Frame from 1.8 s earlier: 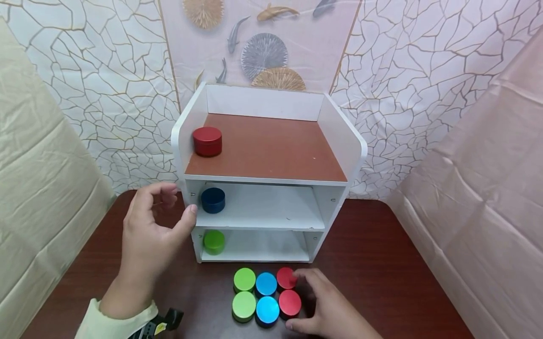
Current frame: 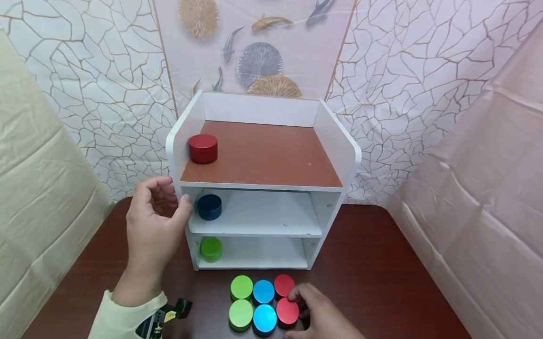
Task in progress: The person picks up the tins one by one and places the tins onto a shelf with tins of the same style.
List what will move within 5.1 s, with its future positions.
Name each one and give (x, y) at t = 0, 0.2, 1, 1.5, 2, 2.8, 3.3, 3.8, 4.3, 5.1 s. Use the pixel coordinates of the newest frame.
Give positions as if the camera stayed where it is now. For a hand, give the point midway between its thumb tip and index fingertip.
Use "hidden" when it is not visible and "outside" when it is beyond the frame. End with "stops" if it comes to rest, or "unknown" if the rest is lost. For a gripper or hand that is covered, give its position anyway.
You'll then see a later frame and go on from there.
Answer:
round red tin: (287, 313) (287, 313) (287, 313) (287, 312) (288, 313) (289, 312) (290, 312) (289, 306) (288, 298) (285, 284)
right hand: (291, 314) (291, 314) (290, 313) (290, 313) (291, 313) (293, 312) (292, 311) (291, 304) (290, 296) (288, 284)

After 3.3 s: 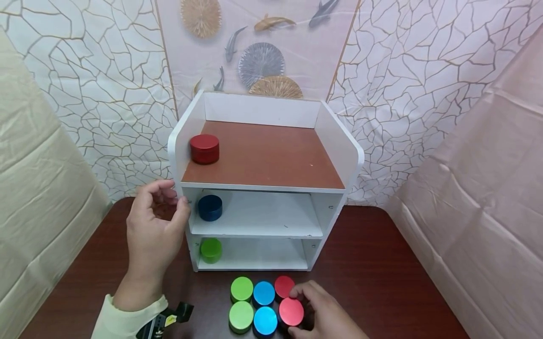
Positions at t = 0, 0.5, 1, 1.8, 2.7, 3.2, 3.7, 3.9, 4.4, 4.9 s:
round red tin: (291, 314) (291, 308) (290, 300) (287, 286) (292, 264) (293, 246) (288, 221) (286, 211) (279, 191) (275, 173)
right hand: (293, 313) (292, 306) (292, 298) (290, 286) (295, 264) (297, 247) (291, 221) (290, 210) (284, 188) (280, 170)

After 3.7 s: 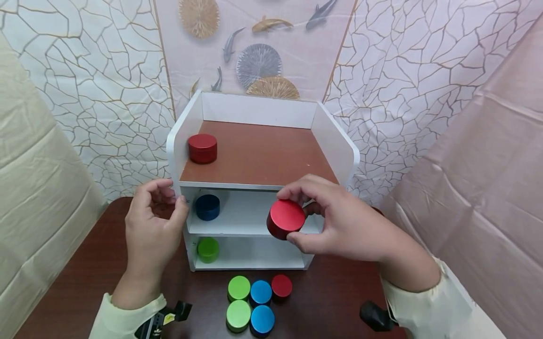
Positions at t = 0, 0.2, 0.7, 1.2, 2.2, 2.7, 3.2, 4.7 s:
round red tin: (286, 219) (284, 210) (277, 190) (273, 173) (266, 157) stops
right hand: (289, 219) (287, 208) (282, 187) (277, 169) (270, 155) (267, 156) (267, 156) (294, 159)

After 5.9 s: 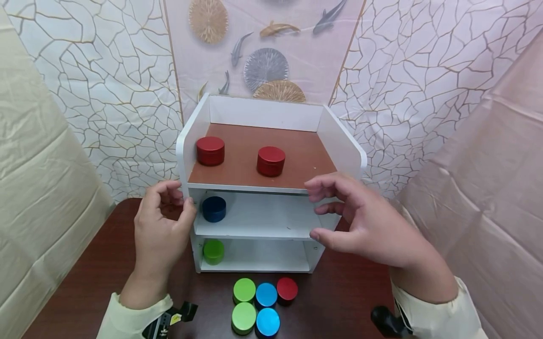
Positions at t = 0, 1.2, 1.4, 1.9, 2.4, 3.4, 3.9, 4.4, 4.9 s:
right hand: (313, 210) (317, 247) (317, 251) (310, 263) (305, 272) (302, 278) (298, 283) (294, 287) (291, 289)

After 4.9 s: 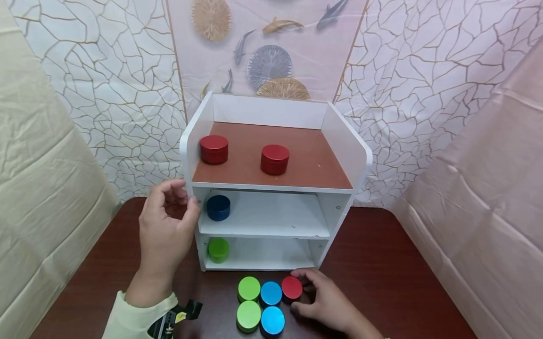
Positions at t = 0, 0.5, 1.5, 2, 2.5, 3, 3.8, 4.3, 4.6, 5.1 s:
round red tin: (291, 289) (292, 289) (292, 288) (294, 285) (296, 282) (298, 280) (307, 272) (315, 263) (324, 251) (336, 229)
right hand: (296, 288) (294, 286) (296, 285) (299, 283) (300, 280) (302, 277) (309, 269) (318, 260) (328, 248) (342, 225)

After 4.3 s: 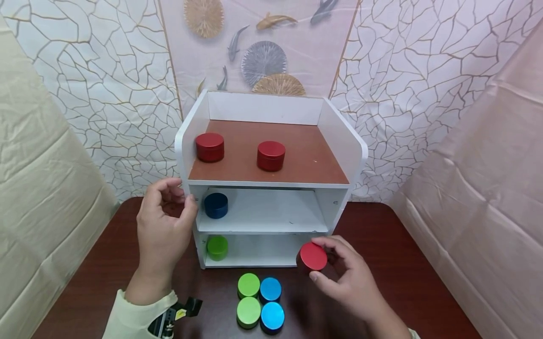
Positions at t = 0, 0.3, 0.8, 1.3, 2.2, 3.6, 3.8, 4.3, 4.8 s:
round red tin: (312, 258) (321, 247) (332, 223) (333, 195) (315, 167) (308, 155) stops
right hand: (315, 255) (325, 244) (338, 220) (338, 190) (321, 160) (312, 148) stops

